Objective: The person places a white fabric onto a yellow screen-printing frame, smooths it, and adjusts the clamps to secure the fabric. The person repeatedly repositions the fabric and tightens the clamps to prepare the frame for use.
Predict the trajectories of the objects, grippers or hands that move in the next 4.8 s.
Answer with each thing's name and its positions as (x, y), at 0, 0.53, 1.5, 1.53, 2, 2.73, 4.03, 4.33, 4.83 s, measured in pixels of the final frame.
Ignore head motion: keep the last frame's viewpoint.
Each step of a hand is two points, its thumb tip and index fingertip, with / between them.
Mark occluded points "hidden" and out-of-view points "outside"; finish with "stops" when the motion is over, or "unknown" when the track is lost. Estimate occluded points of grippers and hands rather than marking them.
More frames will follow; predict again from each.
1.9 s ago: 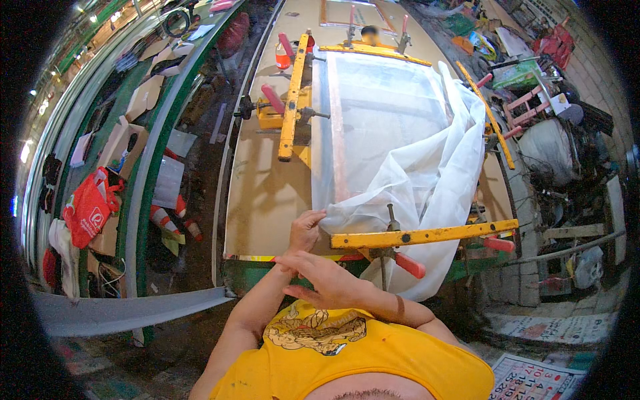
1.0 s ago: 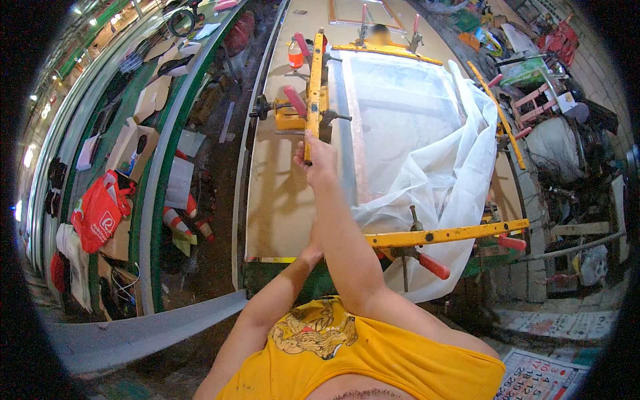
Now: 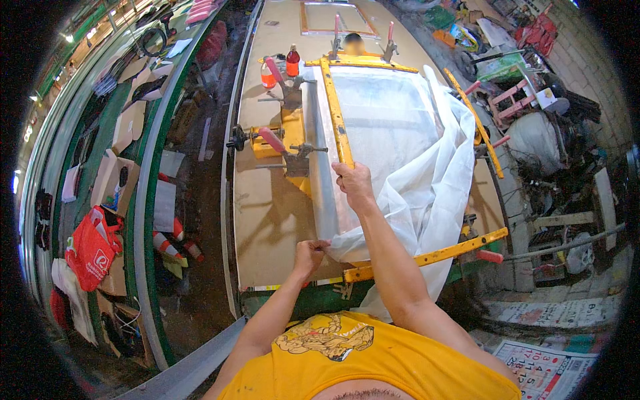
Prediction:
yellow metal clamping bar: (335, 113) (326, 125) (321, 138) (320, 138) (317, 139) (320, 146) stops
white mesh fabric: (397, 158) (392, 160) (395, 165) (394, 165) (395, 160) (389, 165) (396, 171) (389, 164) (384, 162)
left hand: (322, 249)/(328, 242) (321, 251)/(328, 243) (319, 256)/(328, 246) (319, 257)/(328, 246) (318, 253)/(328, 242) (317, 256)/(322, 252) (330, 331)/(335, 328) (344, 330)/(349, 326) (354, 328)/(359, 325)
right hand: (333, 162)/(339, 167) (331, 178)/(336, 184) (330, 194)/(340, 191) (329, 196)/(339, 193) (323, 200)/(336, 193) (293, 264)/(298, 253) (330, 364)/(328, 354) (345, 359)/(345, 348) (361, 350)/(363, 340)

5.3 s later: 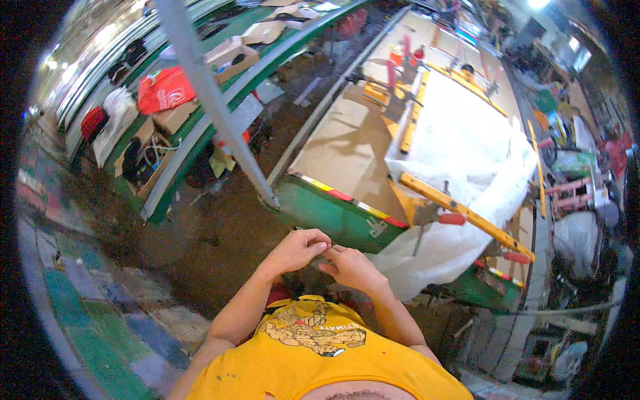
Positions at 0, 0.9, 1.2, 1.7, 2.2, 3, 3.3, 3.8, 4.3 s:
left hand: (325, 247)/(327, 244) (168, 210)/(171, 207) (175, 161)/(178, 159) (237, 88)/(242, 86) (292, 55)/(296, 56) (365, 45)/(368, 49) (384, 52)/(386, 54) (408, 60)/(413, 60) (406, 63)/(409, 62)
right hand: (323, 267)/(326, 256) (171, 194)/(179, 192) (190, 149)/(193, 146) (250, 80)/(256, 86) (300, 54)/(304, 59) (367, 45)/(369, 45) (378, 46)/(379, 48) (388, 46)/(389, 51) (394, 44)/(395, 49)

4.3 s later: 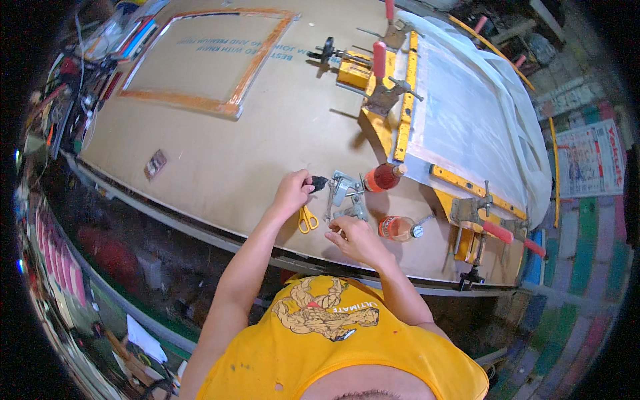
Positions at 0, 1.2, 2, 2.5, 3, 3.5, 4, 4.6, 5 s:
small black rubber pad: (317, 183) (402, 119) (409, 108) (409, 108) (409, 108) (409, 108) (409, 108) hidden hidden
small black rubber pad: hidden (387, 133) (387, 116) (327, 90) (320, 90) (318, 96) (330, 99) (349, 211) (326, 224)
left hand: (308, 189)/(307, 184) (386, 135)/(384, 134) (382, 119)/(380, 115) (326, 88)/(331, 90) (323, 97)/(332, 93) (321, 100)/(326, 99) (323, 106)/(323, 100) (333, 195)/(340, 191) (301, 263)/(302, 254)
right hand: (329, 234)/(334, 228) (406, 122)/(403, 125) (389, 110)/(380, 121) (361, 52)/(369, 51) (338, 61)/(343, 59) (334, 83)/(335, 74) (336, 109)/(343, 105) (342, 213)/(344, 208) (321, 219)/(324, 215)

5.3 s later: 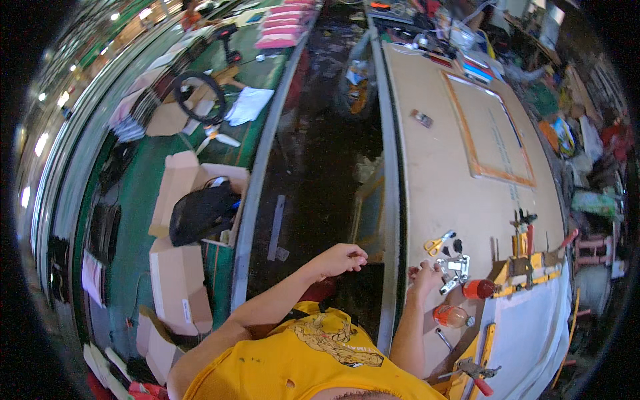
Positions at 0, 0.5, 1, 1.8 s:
left hand: (363, 260)/(366, 259) (273, 295)/(278, 290) (224, 398)/(225, 391) outside
right hand: (427, 260)/(433, 262) (302, 241)/(306, 234) (225, 371)/(228, 368) outside

